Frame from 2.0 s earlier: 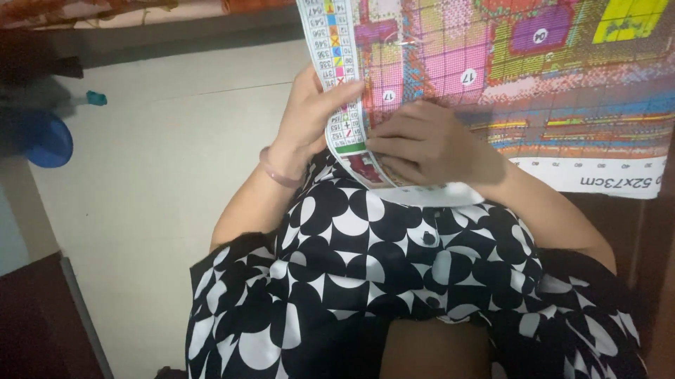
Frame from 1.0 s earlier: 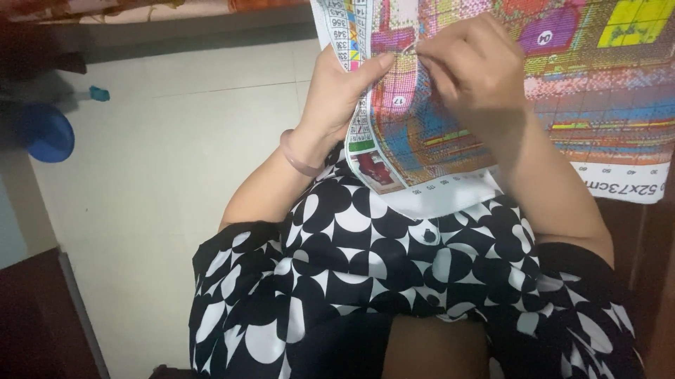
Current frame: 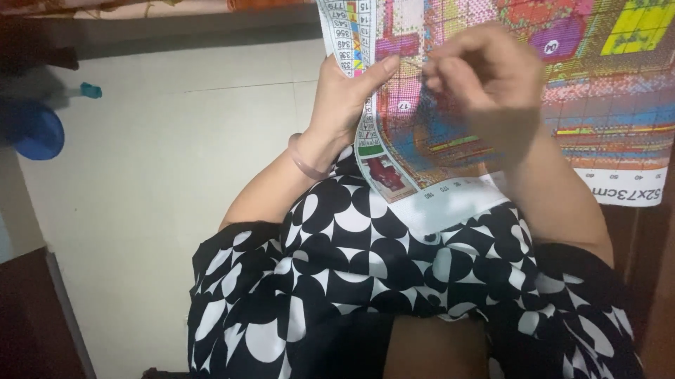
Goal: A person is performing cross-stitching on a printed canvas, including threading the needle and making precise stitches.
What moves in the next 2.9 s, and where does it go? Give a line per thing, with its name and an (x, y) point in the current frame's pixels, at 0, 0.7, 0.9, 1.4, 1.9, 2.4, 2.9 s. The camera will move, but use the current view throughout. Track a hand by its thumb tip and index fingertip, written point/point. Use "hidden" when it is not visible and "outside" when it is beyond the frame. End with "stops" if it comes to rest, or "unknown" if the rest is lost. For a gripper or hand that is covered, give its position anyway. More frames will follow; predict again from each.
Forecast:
needle with pale thread: (426, 60) (426, 98) (444, 65) (418, 57) (416, 60) (419, 64) (420, 68)
left hand: (391, 69)/(391, 57) (394, 68)/(394, 53) (390, 71)/(388, 54) (391, 72)/(391, 55) (393, 74)/(394, 52) (395, 77)/(395, 57) (399, 81)/(397, 61)
right hand: (442, 59)/(443, 60) (450, 92)/(449, 106) (461, 63)/(459, 69) (437, 59)/(428, 56) (435, 64)/(425, 61) (426, 49)/(431, 59) (440, 57)/(431, 61)

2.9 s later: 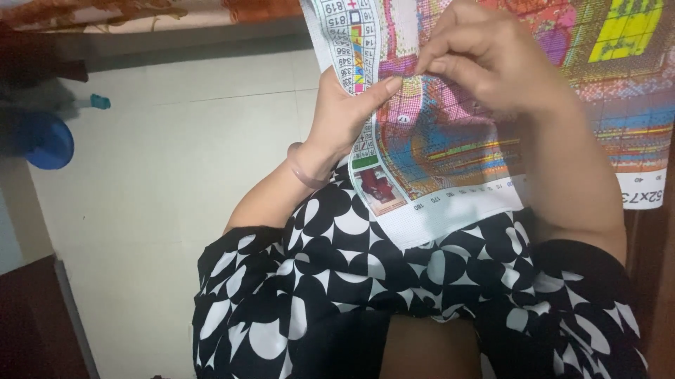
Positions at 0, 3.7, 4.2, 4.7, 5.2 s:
needle with pale thread: (413, 75) hidden hidden (403, 61) (402, 75)
left hand: (394, 88)/(391, 69) (177, 159)/(155, 136) (338, 89)/(331, 66) (381, 94)/(383, 67) (386, 96)/(383, 70)

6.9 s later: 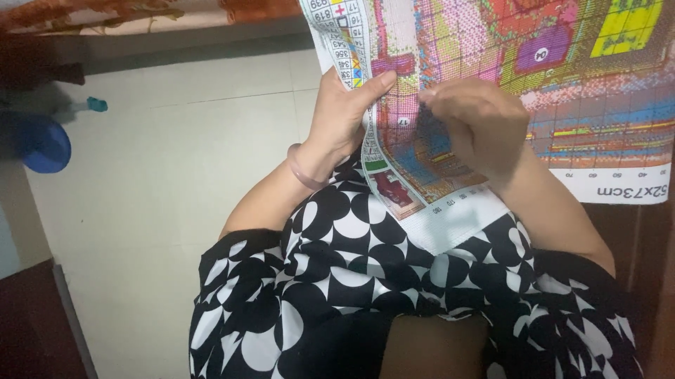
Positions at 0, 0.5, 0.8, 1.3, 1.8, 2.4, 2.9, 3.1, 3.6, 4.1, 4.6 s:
needle with pale thread: (419, 94) (411, 81) (410, 80) (413, 80) (415, 82) (412, 82) (406, 80) (421, 93) (415, 116) (420, 82) (412, 80)
left hand: (389, 83)/(387, 63) (389, 92)/(389, 67) (391, 94)/(390, 69) (392, 94)/(391, 71) (397, 91)/(397, 67) (398, 95)/(396, 69) (394, 90)/(390, 64) stops
right hand: (436, 98)/(436, 111) (424, 80)/(420, 87) (426, 84)/(421, 86) (428, 81)/(427, 88) (434, 78)/(426, 82) (416, 80)/(419, 78) (413, 81)/(416, 84) (441, 85)/(439, 94) (433, 122)/(421, 129) (431, 82)/(430, 80) (427, 85)/(421, 82)

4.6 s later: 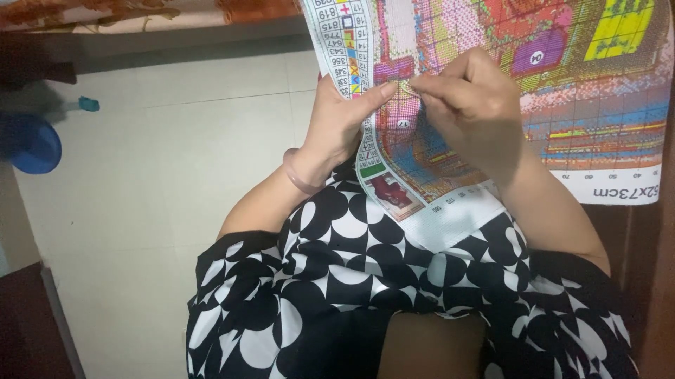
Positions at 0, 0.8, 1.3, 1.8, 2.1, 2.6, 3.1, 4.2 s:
needle with pale thread: (407, 83) (408, 86) (406, 86) (405, 85) (404, 83) (412, 76) (420, 69) (411, 86)
right hand: (421, 88)/(416, 86) (415, 86)/(417, 90) (419, 87)/(415, 87) (416, 86)/(414, 88) (410, 82)/(410, 75) (392, 62)/(396, 65) (439, 57)/(440, 52) (422, 81)/(423, 83)

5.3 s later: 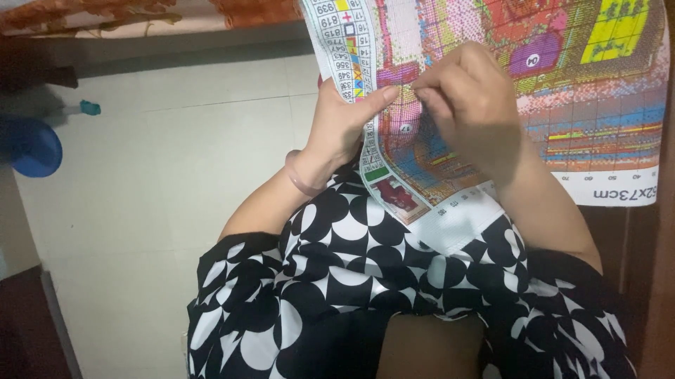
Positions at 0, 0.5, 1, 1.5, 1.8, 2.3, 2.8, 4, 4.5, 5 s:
printed cross-stitch canvas: (488, 103) (487, 104) (487, 104) (488, 103) (489, 103) (488, 103) (489, 104) (493, 102) (499, 99) (508, 107)
needle with pale thread: (411, 87) (410, 86) (412, 87) (409, 90) (408, 93) (412, 102) (419, 84) hidden hidden hidden
left hand: (390, 98)/(386, 71) (391, 95)/(389, 69) (392, 96)/(393, 68) (389, 94)/(389, 70) (389, 92)/(386, 68) (388, 90)/(384, 67) (388, 93)/(387, 66) (368, 85)/(369, 62) (387, 66)/(388, 70) (384, 63)/(377, 67)
right hand: (421, 83)/(424, 90) (430, 85)/(420, 85) (426, 84)/(422, 86) (393, 78)/(400, 88) (419, 86)/(420, 89) (422, 107)/(424, 116) (429, 84)/(428, 83) (417, 91)/(420, 66) (510, 220)/(485, 200) (532, 263)/(502, 230)

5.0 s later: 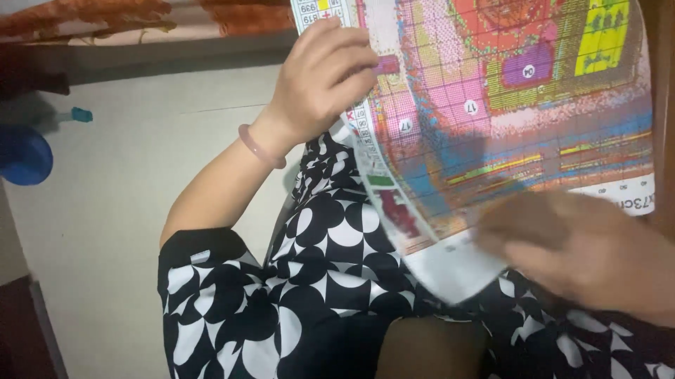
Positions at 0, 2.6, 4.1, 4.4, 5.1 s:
printed cross-stitch canvas: (491, 116) (510, 63) (501, 62) stops
needle with pale thread: hidden hidden (460, 68) (451, 65) (473, 56)
left hand: (377, 73)/(370, 76) (407, 75)/(447, 47) (397, 66)/(432, 53) (441, 82)/(431, 55) (439, 68)/(426, 56)
right hand: (517, 265)/(488, 233) (518, 12)/(512, 11) (470, 48)/(474, 41) (458, 47)/(459, 40) (482, 55)/(485, 50)

